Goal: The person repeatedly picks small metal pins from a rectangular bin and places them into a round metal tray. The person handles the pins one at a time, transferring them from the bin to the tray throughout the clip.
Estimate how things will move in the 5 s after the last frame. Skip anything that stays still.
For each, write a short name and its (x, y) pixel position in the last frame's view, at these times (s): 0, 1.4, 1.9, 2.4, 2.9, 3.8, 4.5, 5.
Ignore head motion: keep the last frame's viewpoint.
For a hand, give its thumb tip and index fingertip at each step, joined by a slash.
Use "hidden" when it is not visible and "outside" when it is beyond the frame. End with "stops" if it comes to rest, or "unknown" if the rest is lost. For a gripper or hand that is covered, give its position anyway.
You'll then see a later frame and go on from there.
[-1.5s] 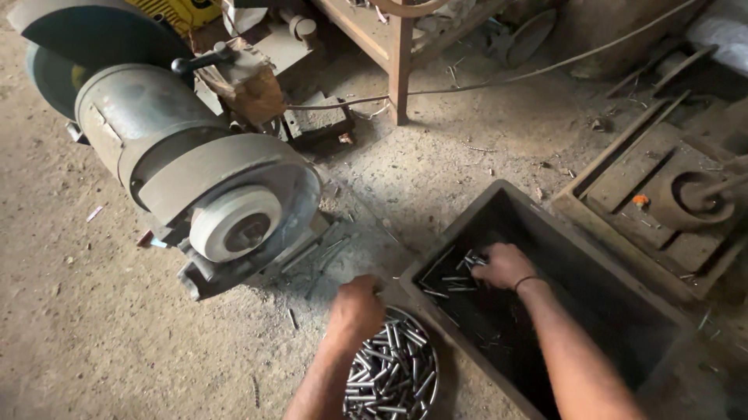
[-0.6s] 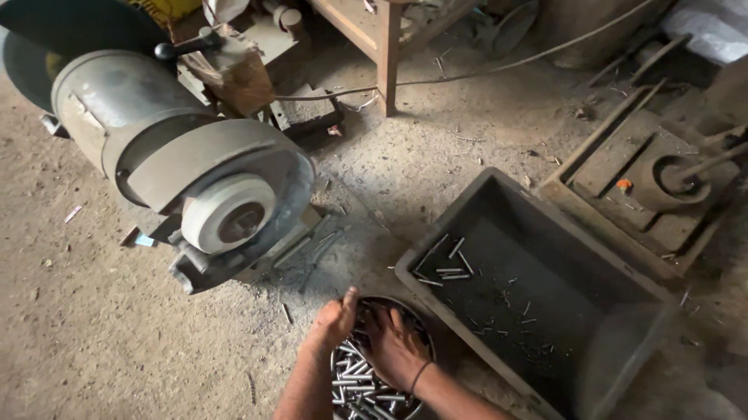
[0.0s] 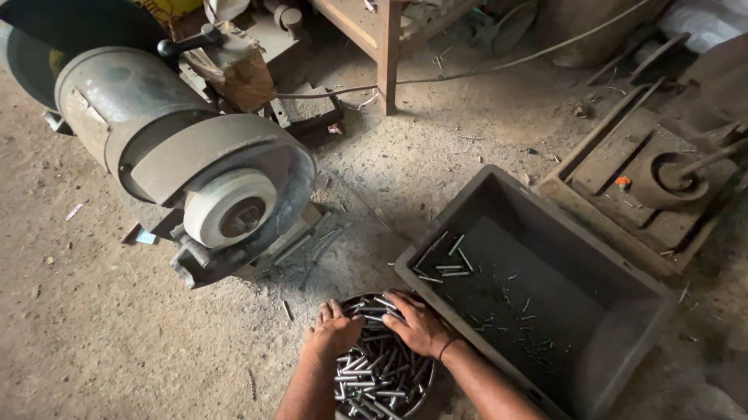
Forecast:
handful of metal pins: (453, 270) (453, 270) (453, 270) (453, 270) (459, 265) (469, 257) (480, 254) hidden
left hand: (363, 315)/(329, 297) (365, 309)/(349, 286) (333, 306)/(317, 318) (332, 316)/(312, 330) (384, 310)/(353, 282) (380, 306)/(359, 276) (376, 304)/(357, 275) (374, 303)/(359, 280)
right hand: (385, 317)/(388, 292) (396, 331)/(394, 312) (388, 330)/(392, 301) (460, 255)/(458, 240) (462, 267)/(467, 264) (475, 262)/(479, 255) (478, 260)/(484, 251) (378, 358)/(378, 345)

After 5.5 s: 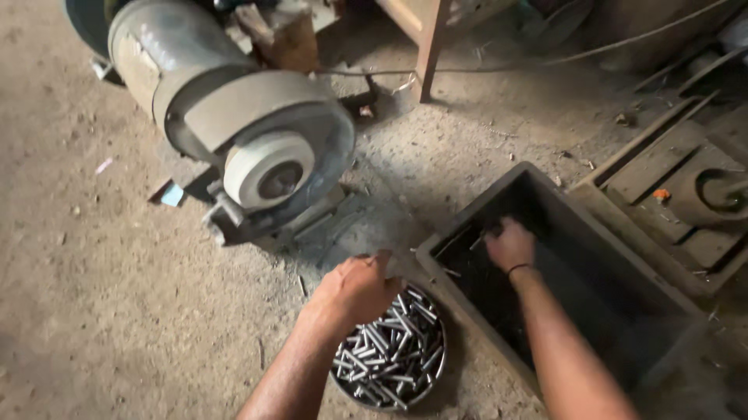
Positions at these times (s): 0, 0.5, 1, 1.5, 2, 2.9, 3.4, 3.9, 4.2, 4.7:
handful of metal pins: hidden hidden hidden hidden hidden (486, 246) (510, 257) hidden hidden hidden
left hand: (402, 282)/(389, 255) (401, 282)/(388, 254) (402, 286)/(389, 252) (402, 285)/(387, 253) (401, 284)/(386, 254) (403, 286)/(392, 251) (409, 285)/(397, 257) (400, 282)/(384, 261) (398, 282)/(381, 260) (385, 273)/(367, 250)
right hand: (481, 229)/(490, 218) (472, 261)/(463, 238) (453, 260)/(448, 248) (451, 260)/(451, 252) (452, 260)/(450, 248) (480, 241)/(495, 237) (501, 243)/(501, 233) (396, 343)/(383, 313) (392, 368)/(381, 330) (425, 334)/(425, 316)

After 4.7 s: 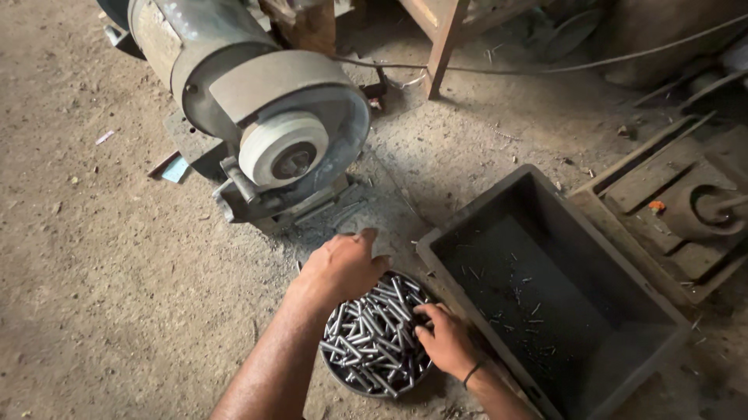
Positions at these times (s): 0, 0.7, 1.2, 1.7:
round metal tray of pins: (376, 335) (376, 335) (378, 337) (372, 371)
left hand: (387, 262)/(370, 239) (323, 323)/(322, 309) (325, 335)/(329, 329) (312, 367)/(316, 364)
right hand: (418, 327)/(419, 309) (425, 301)/(437, 285) (419, 289)/(428, 284) (430, 323)/(435, 327)

